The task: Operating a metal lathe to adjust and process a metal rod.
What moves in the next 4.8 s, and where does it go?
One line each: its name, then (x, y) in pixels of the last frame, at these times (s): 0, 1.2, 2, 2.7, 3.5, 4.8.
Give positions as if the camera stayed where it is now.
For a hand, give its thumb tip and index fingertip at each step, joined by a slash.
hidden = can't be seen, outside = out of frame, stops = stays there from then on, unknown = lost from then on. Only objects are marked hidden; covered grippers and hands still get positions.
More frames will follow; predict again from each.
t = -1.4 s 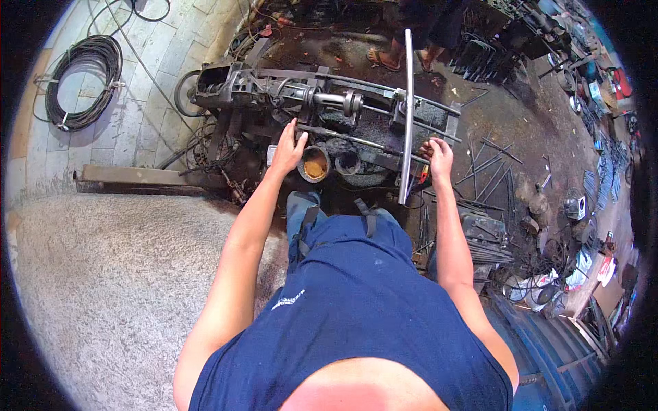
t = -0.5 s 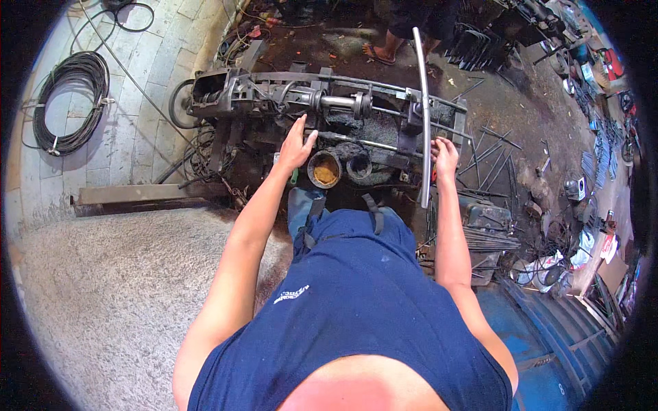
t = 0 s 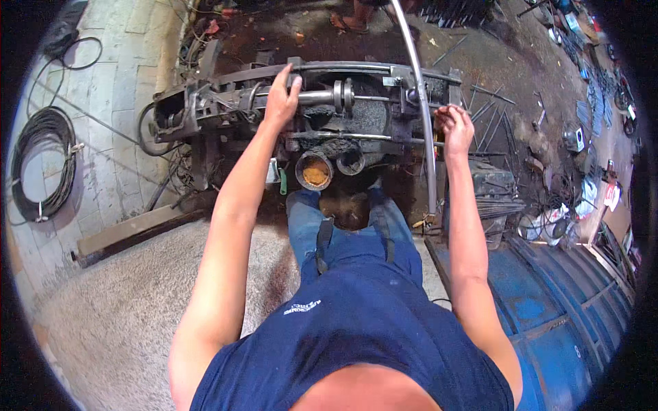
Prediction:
thin metal rod: (413, 103) (396, 104) (401, 105) (400, 100) stops
left hand: (300, 78)/(289, 65) (295, 75)/(297, 63) (298, 72)/(293, 58) (304, 157)/(285, 141) (296, 169)/(277, 160) (297, 177)/(283, 169)
right hand: (452, 109)/(449, 105) (435, 85)/(415, 87) (440, 83)/(427, 78) (407, 88)/(426, 65) (403, 77)/(418, 51) (407, 83)/(423, 54)

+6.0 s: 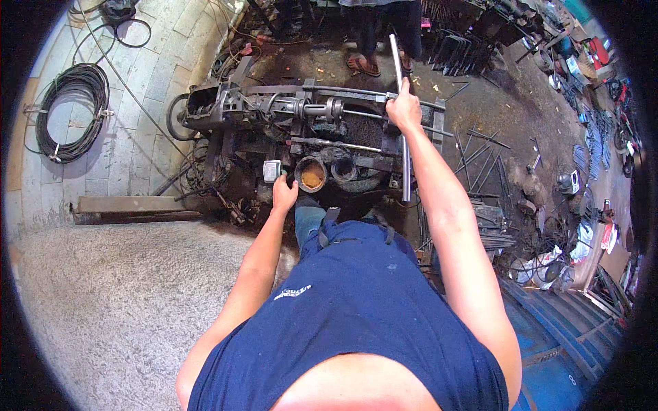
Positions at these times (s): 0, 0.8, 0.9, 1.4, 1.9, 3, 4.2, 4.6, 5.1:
left hand: (295, 181)/(284, 173) (296, 181)/(285, 173) (296, 181)/(285, 173) (295, 181)/(284, 173) (296, 180)/(285, 172) (296, 181)/(285, 172) (296, 181)/(286, 172) (289, 147)/(281, 143) (301, 84)/(303, 83)
right hand: (394, 101)/(409, 79) (396, 101)/(410, 81) (396, 101)/(410, 81) (397, 101)/(410, 81) (399, 101)/(411, 83) (401, 99)/(412, 84) (399, 97)/(413, 83) (431, 105)/(431, 102) (432, 102)/(420, 95)

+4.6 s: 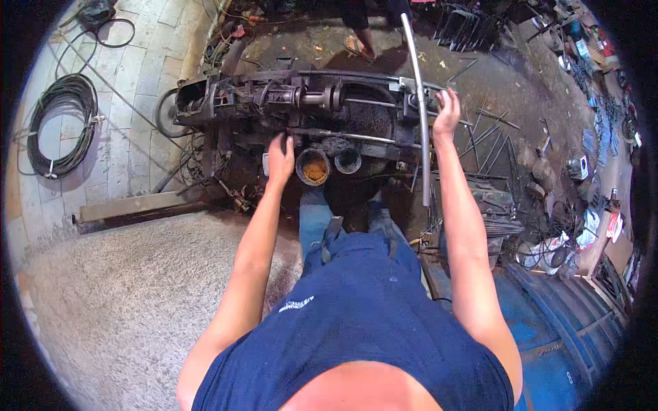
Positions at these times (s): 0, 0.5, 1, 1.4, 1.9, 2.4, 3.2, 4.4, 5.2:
sliding vise carriage: (408, 115) (412, 115) (409, 114) (411, 111) (408, 118) (407, 124) (412, 123) stops
left hand: (290, 139)/(281, 134) (300, 69)/(302, 66) (301, 71)/(302, 62) (307, 69)/(303, 63) (296, 135)/(283, 124) (293, 177)/(284, 170) (297, 176)/(289, 165) (291, 176)/(282, 168) (290, 177)/(282, 168)
right hand: (446, 93)/(446, 88) (447, 90)/(433, 80) (443, 90)/(426, 83) (459, 93)/(458, 86) (412, 108)/(430, 81) (412, 112)/(428, 83) (417, 112)/(434, 82) (421, 106)/(434, 83) (423, 108)/(435, 85)

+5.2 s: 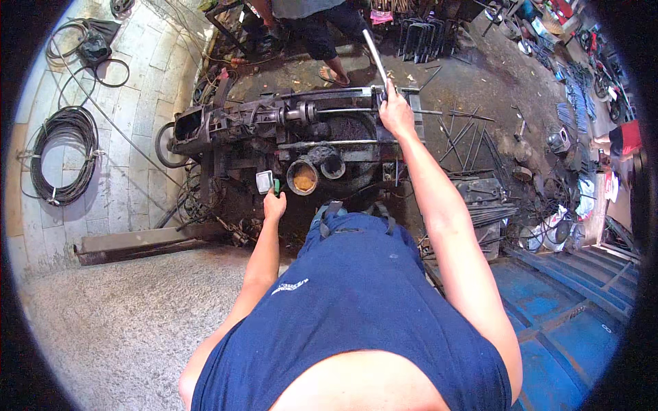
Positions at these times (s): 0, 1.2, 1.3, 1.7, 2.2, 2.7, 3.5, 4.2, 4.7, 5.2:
long steel T-handle bar: (394, 101) (396, 101) (395, 101) (397, 102) (399, 102) (399, 103) (401, 104) (402, 103) (404, 104) (412, 103)
left hand: (282, 193)/(273, 187) (280, 192)/(274, 187) (280, 192)/(274, 187) (280, 191)/(274, 187) (280, 190)/(275, 188) (280, 190)/(274, 187) (281, 188)/(275, 189) (280, 189)/(274, 187) (280, 189)/(275, 189) (281, 195)/(279, 200)
right hand: (385, 103)/(391, 82) (390, 100)/(395, 81) (389, 101)/(394, 81) (391, 101)/(397, 82) (392, 99)/(398, 83) (391, 98)/(400, 84) (394, 97)/(403, 85) (395, 97)/(404, 85) (395, 97)/(405, 86) (401, 97)/(412, 97)

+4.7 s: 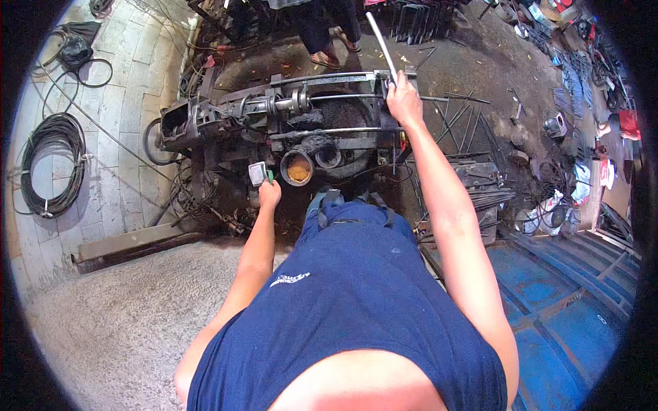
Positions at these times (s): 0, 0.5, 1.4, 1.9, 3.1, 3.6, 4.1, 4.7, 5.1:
long steel T-handle bar: (401, 90) (408, 89) (417, 88) (416, 79) (411, 88) (378, 60) (405, 80) (407, 75) (404, 74)
thin metal rod: (379, 97) (379, 97) (379, 97) (379, 97) (379, 97) (379, 97) (379, 97) (379, 97) (395, 95)
sliding vise carriage: (388, 111) (386, 106) (394, 102) (402, 105) stops
left hand: (274, 181)/(268, 180) (275, 185)/(273, 191) (272, 216)/(259, 213) (319, 84)/(320, 68) (371, 101)/(364, 100) (401, 180)/(400, 185) (322, 245)/(329, 246) (327, 236)/(332, 238) (336, 257)/(340, 258)
right hand: (392, 84)/(403, 72) (399, 83)/(409, 83) (408, 84)/(418, 104) (423, 126)/(431, 132) (452, 74)/(453, 74) (353, 33)/(363, 44) (458, 88)/(462, 77) (448, 79)/(442, 68) (411, 104)/(410, 95)

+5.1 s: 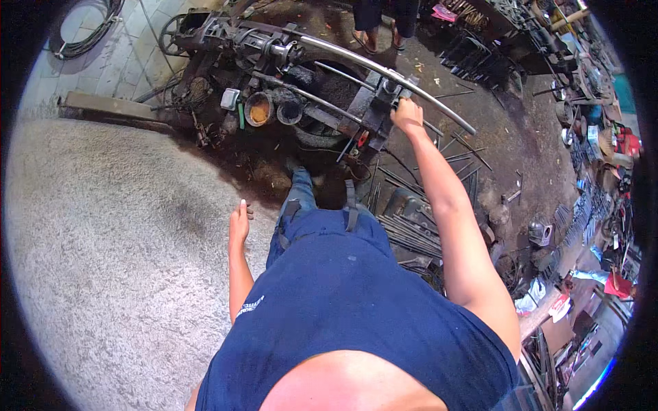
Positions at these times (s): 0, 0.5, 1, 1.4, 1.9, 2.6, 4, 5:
thin metal rod: (386, 95) (415, 119) (433, 184) (359, 146) (344, 122) (339, 134) (335, 133) (318, 107)
left hand: (242, 201)/(249, 205) (242, 213)/(248, 219) (265, 161)/(265, 167) (262, 140)/(264, 148) (237, 136)/(241, 144) (240, 124)/(243, 137) (236, 130)/(240, 137) (314, 115)/(323, 105)
right hand: (395, 110)/(401, 103) (430, 135)/(435, 135) (443, 210)/(446, 212) (362, 152)/(365, 155) (346, 117)/(350, 118) (339, 136)/(339, 138) (338, 134)/(335, 136) (342, 124)/(344, 117)

